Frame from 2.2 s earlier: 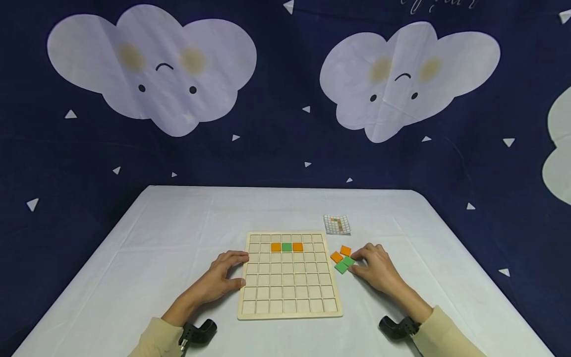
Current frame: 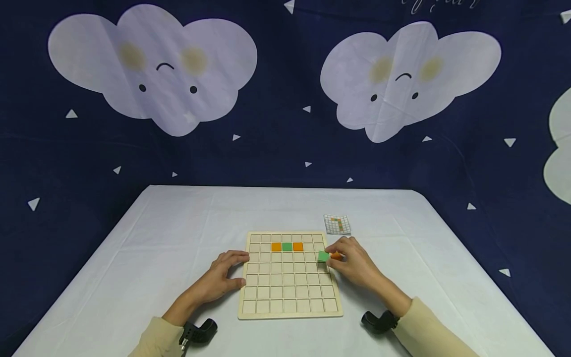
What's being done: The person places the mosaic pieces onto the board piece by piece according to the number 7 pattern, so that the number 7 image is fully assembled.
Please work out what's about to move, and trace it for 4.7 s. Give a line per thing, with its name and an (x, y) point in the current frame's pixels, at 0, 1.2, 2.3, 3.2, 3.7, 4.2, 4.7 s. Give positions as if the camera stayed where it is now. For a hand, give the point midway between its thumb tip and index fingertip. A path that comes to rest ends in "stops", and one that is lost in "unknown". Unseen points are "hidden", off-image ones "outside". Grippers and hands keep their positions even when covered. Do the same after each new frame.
green square mosaic tile: (324, 257) (302, 252) (300, 255) stops
right hand: (327, 258) (305, 253) (301, 256) (301, 257) (301, 256) (305, 253) (316, 251)

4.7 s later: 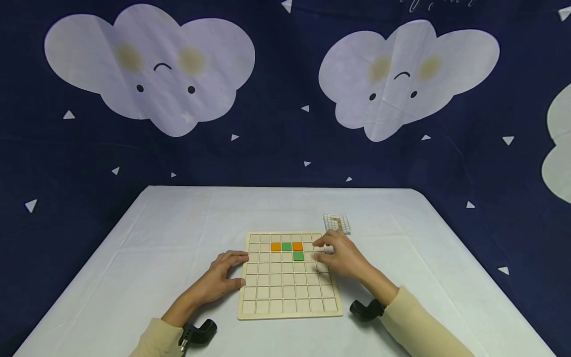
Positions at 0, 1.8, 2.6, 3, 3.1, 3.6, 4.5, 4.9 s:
right hand: (315, 251) (349, 251) stops

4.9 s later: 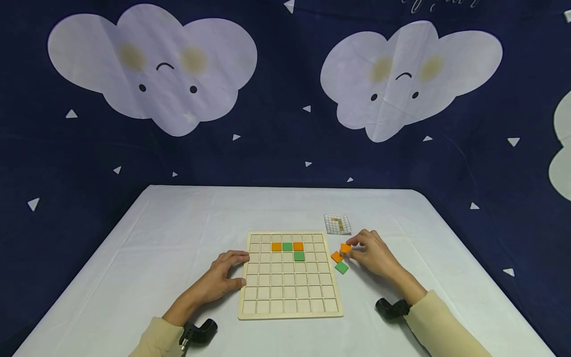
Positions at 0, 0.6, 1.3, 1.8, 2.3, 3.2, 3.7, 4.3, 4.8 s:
orange square mosaic tile: (345, 248) (333, 251) (318, 257) (308, 260) (304, 262) (301, 266) stops
right hand: (348, 250) (336, 252) (321, 258) (311, 262) (306, 264) (302, 267) (301, 269) (301, 267) (309, 261)

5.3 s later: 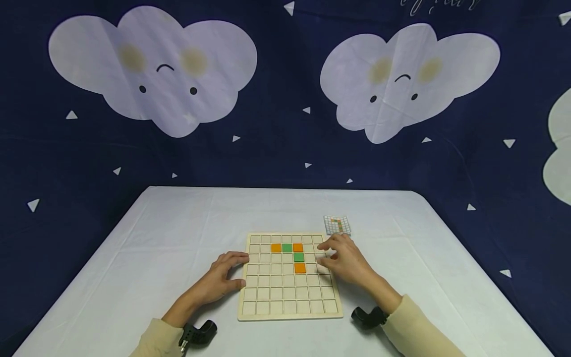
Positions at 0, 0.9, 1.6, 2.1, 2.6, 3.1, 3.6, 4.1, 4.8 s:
right hand: (319, 256) (333, 260) (340, 266) (343, 270) (342, 271) (343, 271) (345, 271) (346, 271) (338, 268)

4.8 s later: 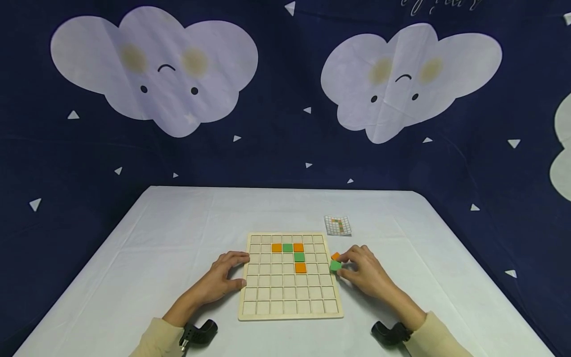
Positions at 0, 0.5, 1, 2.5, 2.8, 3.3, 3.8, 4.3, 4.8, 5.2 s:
green square mosaic tile: (335, 266) (325, 268) (312, 273) (302, 279) stops
right hand: (338, 268) (327, 270) (316, 275) (304, 282) (303, 282) (307, 276) (324, 262) (336, 258) (341, 257) (340, 259)

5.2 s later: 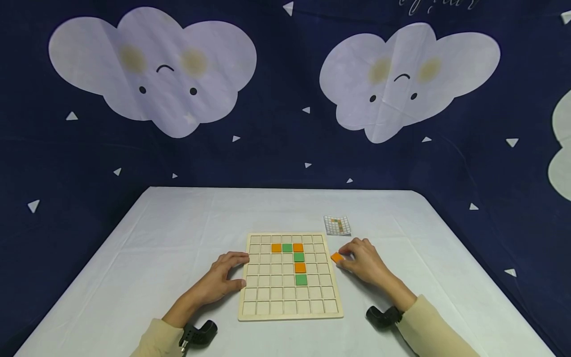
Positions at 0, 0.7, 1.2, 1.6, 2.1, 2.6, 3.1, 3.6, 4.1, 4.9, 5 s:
orange square mosaic tile: (336, 258) (337, 257) (338, 256) (339, 257) (336, 256) (331, 258) (323, 266) (315, 278) (309, 286) (303, 291) (303, 291)
right hand: (340, 258) (338, 258) (342, 258) (342, 258) (340, 258) (335, 260) (327, 269) (320, 279) (311, 288) (306, 293) (306, 294)

